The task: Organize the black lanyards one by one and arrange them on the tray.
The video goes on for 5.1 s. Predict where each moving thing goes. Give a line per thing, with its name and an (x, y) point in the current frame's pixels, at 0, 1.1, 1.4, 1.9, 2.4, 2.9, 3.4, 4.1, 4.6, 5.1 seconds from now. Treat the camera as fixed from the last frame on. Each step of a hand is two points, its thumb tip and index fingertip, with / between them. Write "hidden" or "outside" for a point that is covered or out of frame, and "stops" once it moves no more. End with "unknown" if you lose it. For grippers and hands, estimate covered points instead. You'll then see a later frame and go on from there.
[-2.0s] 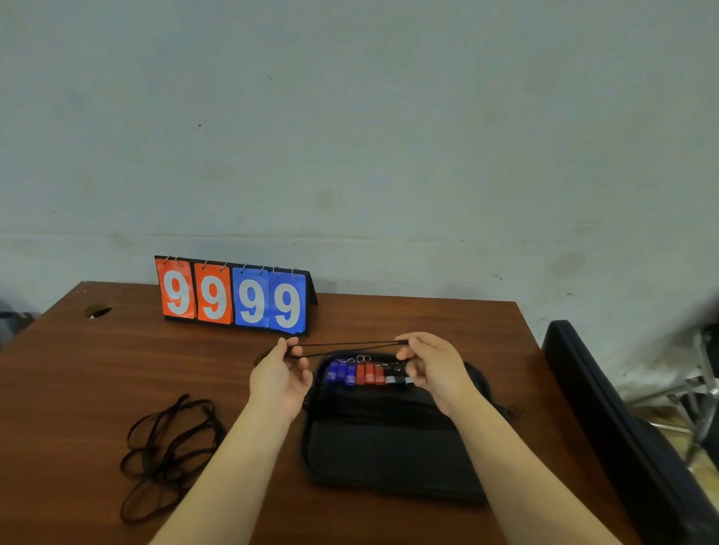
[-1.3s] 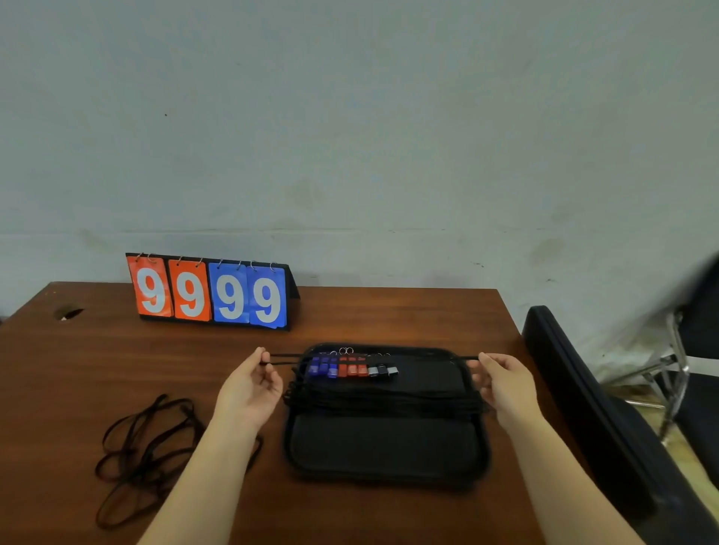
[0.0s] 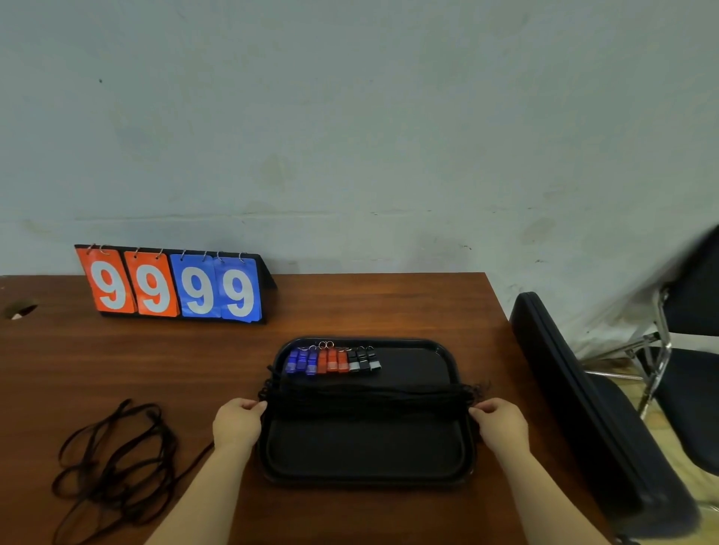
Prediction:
black lanyard: hidden (189, 478) (190, 421) (210, 373) (214, 347) (269, 340) (311, 345) (365, 394) (370, 426) (370, 423)
left hand: (261, 403)/(256, 408) (181, 464)/(185, 471) (187, 409)/(192, 416) (219, 338)/(231, 358) (113, 331)/(121, 325) (118, 342)/(123, 340) (176, 358)/(173, 348) (245, 390)/(243, 396) (253, 432)/(254, 427) (257, 420)/(256, 418)
right hand: (474, 408)/(474, 411) (304, 438)/(302, 435) (195, 444)/(207, 382) (224, 335)/(213, 310) (341, 349)/(334, 364) (402, 321)/(390, 322) (438, 330)/(435, 323) (485, 388)/(485, 382) (488, 425)/(488, 419) (482, 427)/(480, 423)

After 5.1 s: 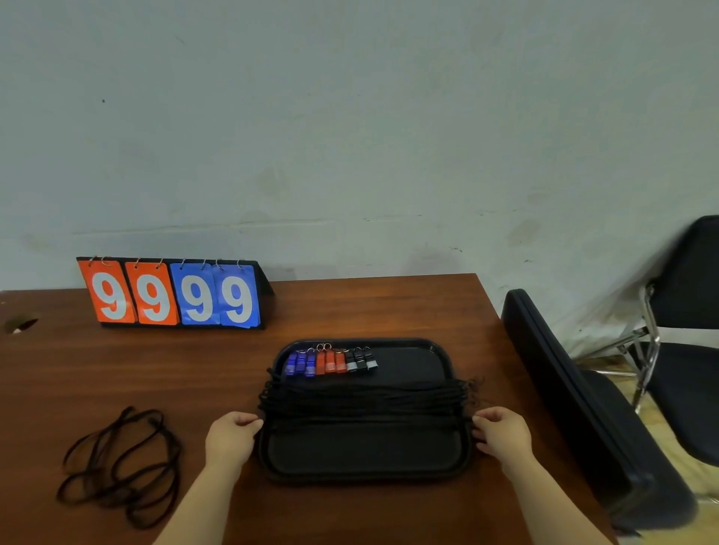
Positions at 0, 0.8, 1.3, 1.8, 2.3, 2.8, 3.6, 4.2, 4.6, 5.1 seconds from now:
black lanyard: (126, 466) (126, 466) (126, 466) (128, 458) (202, 406) (259, 374) (362, 399) (364, 430) (363, 426) (365, 422)
left hand: (258, 422)/(257, 419) (248, 406)/(238, 410) (166, 478)/(148, 470) (187, 459)/(166, 460) (211, 393)/(219, 401) (222, 422)/(217, 448) (253, 411)/(253, 407) (257, 433)/(256, 435) (249, 429)/(251, 429) (258, 422)/(255, 426)
right hand: (477, 420)/(476, 416) (477, 388)/(481, 379) (303, 421)/(298, 419) (224, 460)/(221, 458) (214, 370)/(215, 387) (362, 288)/(358, 283) (472, 395)/(482, 388) (475, 430)/(488, 420) (478, 421)/(488, 414) (472, 418)/(481, 412)

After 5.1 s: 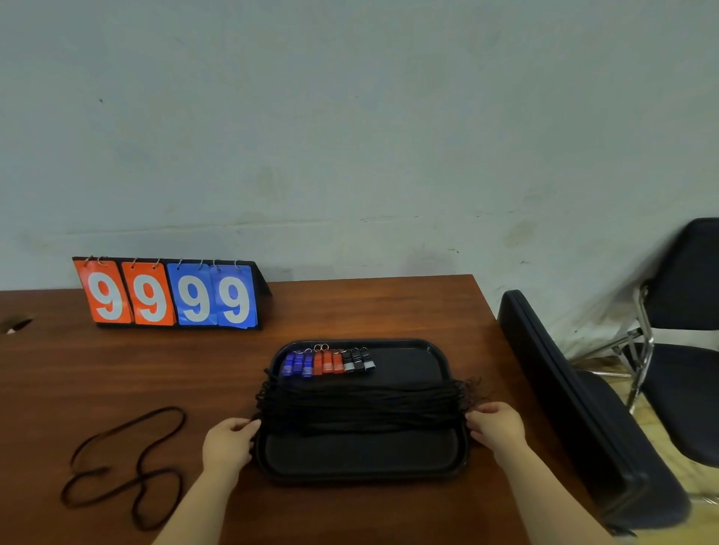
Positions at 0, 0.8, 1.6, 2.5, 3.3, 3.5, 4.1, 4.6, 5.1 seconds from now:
black lanyard: (131, 465) (131, 465) (148, 467) (250, 383) (257, 360) (253, 364) (274, 367) (330, 365) (357, 384)
left hand: (255, 423)/(252, 426) (237, 423)/(239, 426) (165, 481)/(166, 495) (288, 404)/(283, 385) (202, 329)/(216, 337) (193, 332)/(206, 336) (159, 352)/(171, 347) (168, 369)/(178, 366) (378, 358)/(407, 392)
right hand: (469, 418)/(477, 412) (476, 392)/(481, 390) (229, 448)/(239, 442) (215, 345)/(203, 342) (286, 373)/(277, 374) (305, 368)/(290, 358) (380, 352)/(378, 346) (460, 339)/(455, 336) (381, 380)/(378, 377)

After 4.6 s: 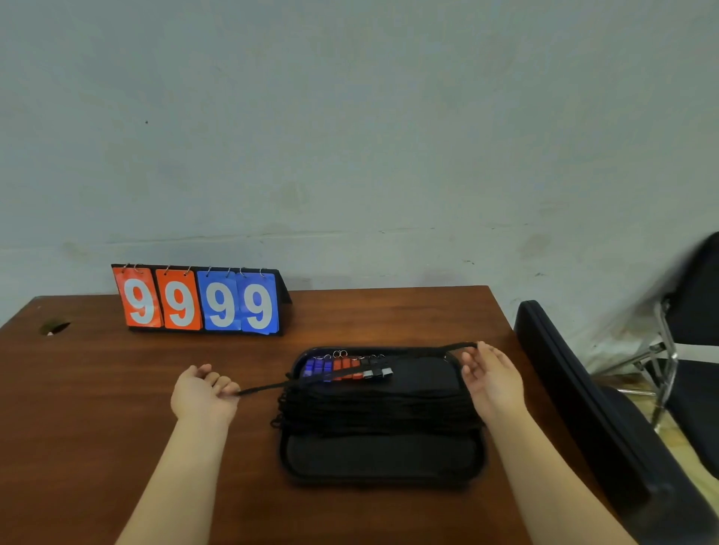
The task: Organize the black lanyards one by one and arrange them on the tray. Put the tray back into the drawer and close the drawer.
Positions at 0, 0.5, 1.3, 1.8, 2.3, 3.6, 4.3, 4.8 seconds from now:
black lanyard: (351, 370) (379, 387) (382, 433) (379, 436) (379, 437) hidden hidden hidden
black plastic tray: (381, 416) (381, 416) (381, 416) (381, 416) (382, 413) (368, 477) outside outside
left hand: (201, 368)/(210, 365) (399, 360)/(428, 394) (283, 433)/(270, 448) (280, 445)/(278, 443) (276, 424)/(272, 440) (244, 525)/(247, 492) outside outside
right hand: (478, 346)/(473, 343) (402, 382)/(400, 379) (486, 429)/(490, 426) (486, 436)/(490, 434) (498, 433)/(501, 438) (480, 498)/(486, 507) outside outside

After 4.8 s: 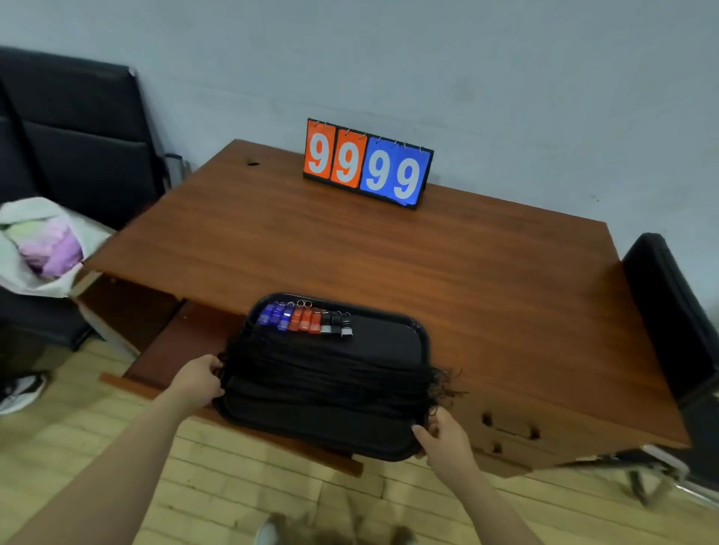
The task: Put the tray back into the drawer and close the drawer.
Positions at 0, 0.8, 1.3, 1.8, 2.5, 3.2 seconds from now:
black plastic tray: (329, 375) (242, 399) (264, 370) (261, 367) (274, 338) hidden
wooden sliding drawer: (230, 388) (230, 388) (230, 388) (246, 379) (256, 343) (255, 325)
left hand: (216, 392)/(218, 370) (135, 406)/(146, 387) (175, 372)/(181, 353) (179, 371)/(148, 369) (202, 326)/(231, 345) (306, 341)/(310, 355)
right hand: (415, 426)/(419, 425) (318, 464)/(319, 465) (334, 416)/(338, 412) (323, 409)/(317, 425) (339, 356)/(320, 380) (311, 338)/(305, 362)

